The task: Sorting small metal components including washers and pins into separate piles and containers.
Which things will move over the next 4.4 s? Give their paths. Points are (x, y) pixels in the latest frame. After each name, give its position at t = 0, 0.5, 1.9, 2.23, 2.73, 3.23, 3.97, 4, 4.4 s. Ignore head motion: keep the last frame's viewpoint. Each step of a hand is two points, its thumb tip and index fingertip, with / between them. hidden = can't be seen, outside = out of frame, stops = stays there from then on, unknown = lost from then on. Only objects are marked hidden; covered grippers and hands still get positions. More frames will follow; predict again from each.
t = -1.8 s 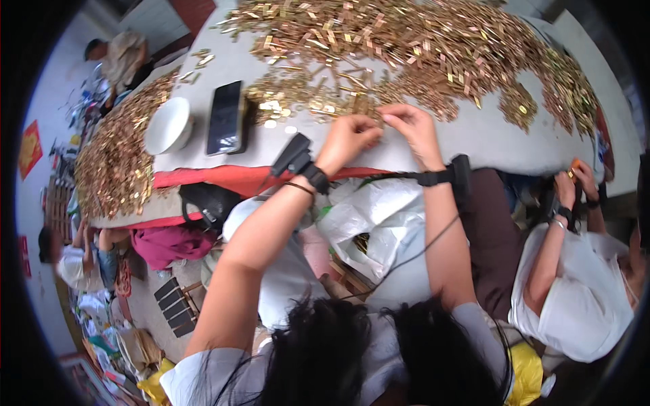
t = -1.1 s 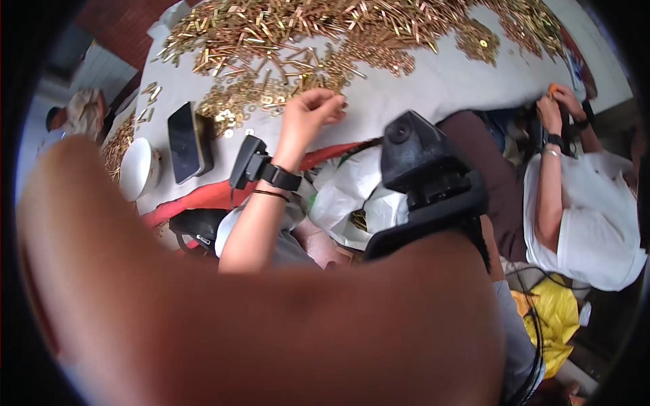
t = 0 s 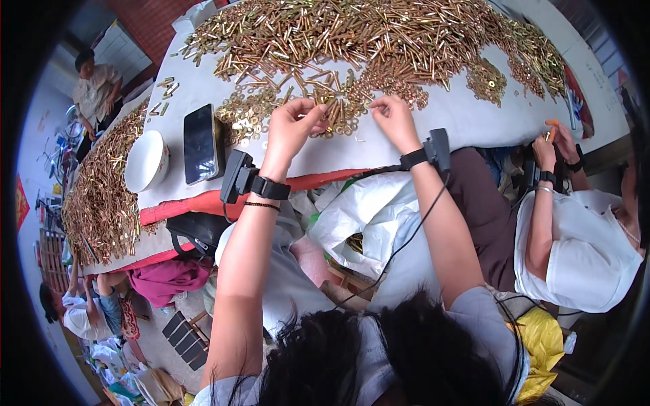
brass anchor bolt: (325, 109) (344, 119) (378, 125) (375, 116) (374, 115) (370, 113) (374, 123) (371, 121) (368, 117)
left hand: (323, 107)/(321, 111) (341, 118)/(338, 120) (375, 128)/(374, 126) (375, 126)/(373, 124) (373, 125)/(372, 123) (370, 122)/(367, 121) (373, 129)/(371, 128) (372, 128)/(370, 126) (368, 124)/(366, 124)
right hand: (376, 110)/(374, 105) (362, 116)/(362, 109) (377, 112)/(373, 97) (378, 110)/(374, 102) (377, 111)/(372, 100) (389, 103)/(377, 90) (383, 110)/(379, 96) (384, 108)/(379, 95) (400, 100)/(389, 90)

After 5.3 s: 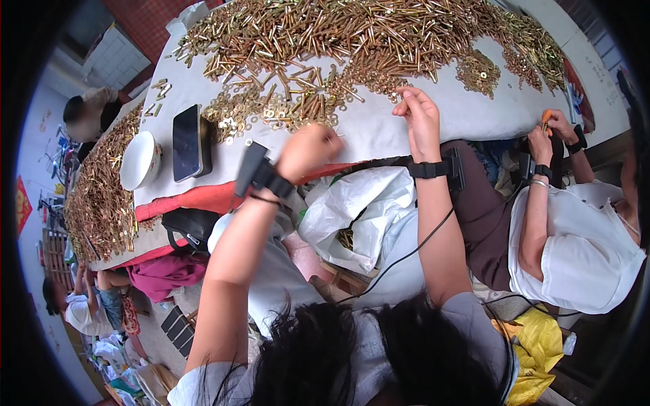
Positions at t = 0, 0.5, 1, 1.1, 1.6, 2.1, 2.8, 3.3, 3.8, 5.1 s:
brass anchor bolt: hidden hidden (285, 86) (291, 90) (323, 96) (318, 117) (325, 129) (325, 122) (322, 119) (326, 115)
left hand: (336, 144)/(333, 148) (286, 93)/(281, 83) (283, 85)/(287, 76) (286, 88)/(289, 78) (311, 106)/(316, 92) (326, 122)/(324, 114) (324, 130)/(329, 127) (327, 123)/(331, 126) (332, 129)/(334, 134) (332, 129)/(336, 130)
right hand: (408, 92)/(398, 90) (361, 103)/(362, 99) (340, 108)/(342, 105) (332, 116)/(333, 112) (349, 111)/(351, 106) (339, 126)/(342, 119) (350, 109)/(351, 105) (344, 103)/(345, 101) (328, 117)/(326, 107) (332, 109)/(327, 102)

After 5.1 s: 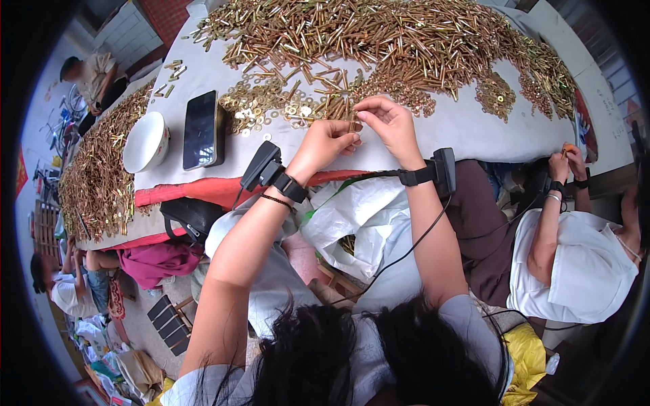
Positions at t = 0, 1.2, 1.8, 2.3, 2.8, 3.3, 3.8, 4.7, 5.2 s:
brass anchor bolt: (353, 120) (366, 125) (372, 124) (375, 124) (376, 125) (375, 126) (379, 128) stops
left hand: (357, 134)/(359, 136) (367, 137)/(368, 139) (373, 135)/(374, 136) (375, 135)/(377, 134) (377, 135)/(379, 136) (377, 137)/(379, 139) (381, 141)/(380, 144) (381, 142)/(381, 144) (380, 143)/(383, 140)
right hand: (361, 115)/(357, 107) (375, 123)/(369, 109) (378, 121)/(373, 108) (379, 119)/(377, 108) (380, 118)/(376, 109) (379, 119)/(372, 113) (385, 122)/(376, 118) (387, 126)/(377, 115) (383, 130)/(384, 122)

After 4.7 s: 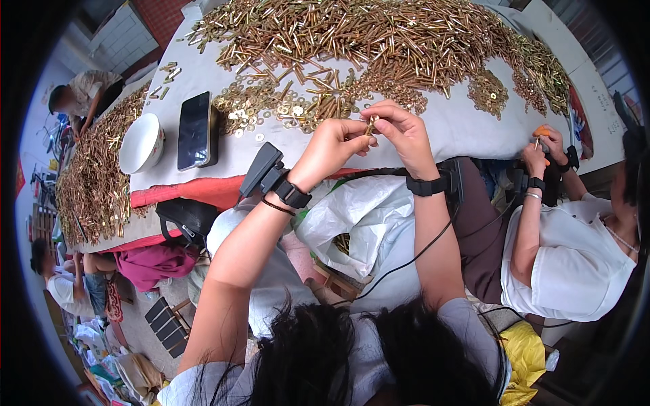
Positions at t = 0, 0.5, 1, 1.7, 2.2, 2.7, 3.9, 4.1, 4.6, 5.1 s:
brass anchor bolt: hidden hidden hidden hidden hidden hidden hidden hidden (320, 105) (294, 73)
left hand: (372, 140)/(372, 142) (371, 141)/(375, 138) (373, 140)/(375, 140) (372, 140)/(375, 141) (372, 132)/(377, 128) (366, 126)/(371, 122) (352, 136)/(343, 134) (326, 120)/(319, 112) (317, 108)/(317, 107) (293, 83)/(296, 82)
right hand: (377, 123)/(367, 113) (373, 128)/(374, 119) (375, 126)/(373, 117) (378, 123)/(369, 113) (395, 110)/(381, 94) (406, 102)/(387, 91) (415, 110)/(407, 109) (394, 111)/(391, 109) (359, 110)/(355, 98) (367, 107)/(367, 103)

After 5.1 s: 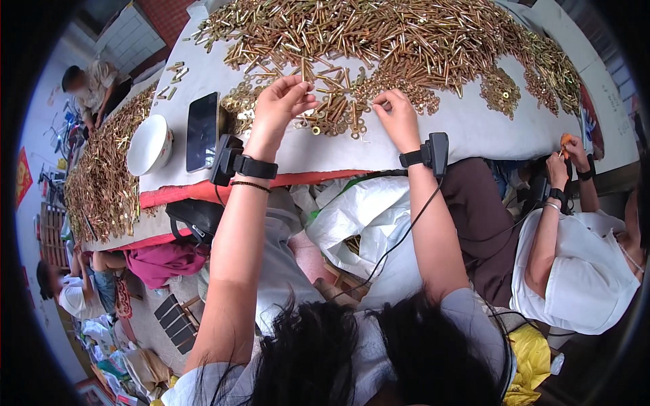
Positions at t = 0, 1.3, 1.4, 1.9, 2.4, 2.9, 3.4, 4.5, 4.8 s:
brass anchor bolt: (304, 73) (376, 117) (382, 118) (376, 124) (349, 111) (353, 115) (354, 114) stops
left hand: (303, 83)/(306, 82) (370, 126)/(368, 126) (372, 129)/(371, 128) (378, 139)/(375, 135) (349, 114)/(350, 117) (352, 127)/(348, 129) (353, 128)/(349, 128) (358, 121)/(356, 120) (358, 121)/(357, 119)
right hand: (378, 107)/(378, 103) (410, 101)/(415, 95) (411, 103)/(417, 98) (380, 126)/(378, 113) (381, 114)/(385, 108) (373, 106)/(370, 98) (377, 97)/(375, 94) (365, 107)/(364, 97) (364, 109)/(362, 96)

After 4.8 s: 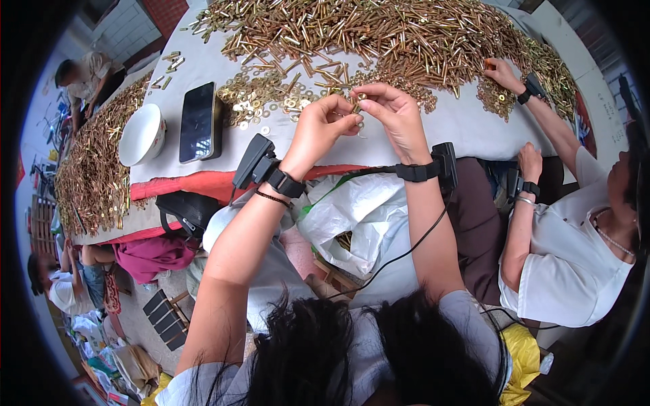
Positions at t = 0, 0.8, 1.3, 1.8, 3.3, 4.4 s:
brass anchor bolt: (356, 106) (364, 110) (367, 111) (368, 110) (373, 112) (378, 114)
left hand: (357, 116)/(356, 113) (363, 120)/(364, 118) (364, 122)/(365, 119) (365, 121)/(364, 118) (368, 123)/(371, 119) (372, 126)/(376, 121)
right hand: (364, 104)/(362, 91) (372, 106)/(369, 93) (374, 107)/(371, 94) (377, 104)/(369, 92) (384, 102)/(371, 92) (390, 106)/(378, 93)

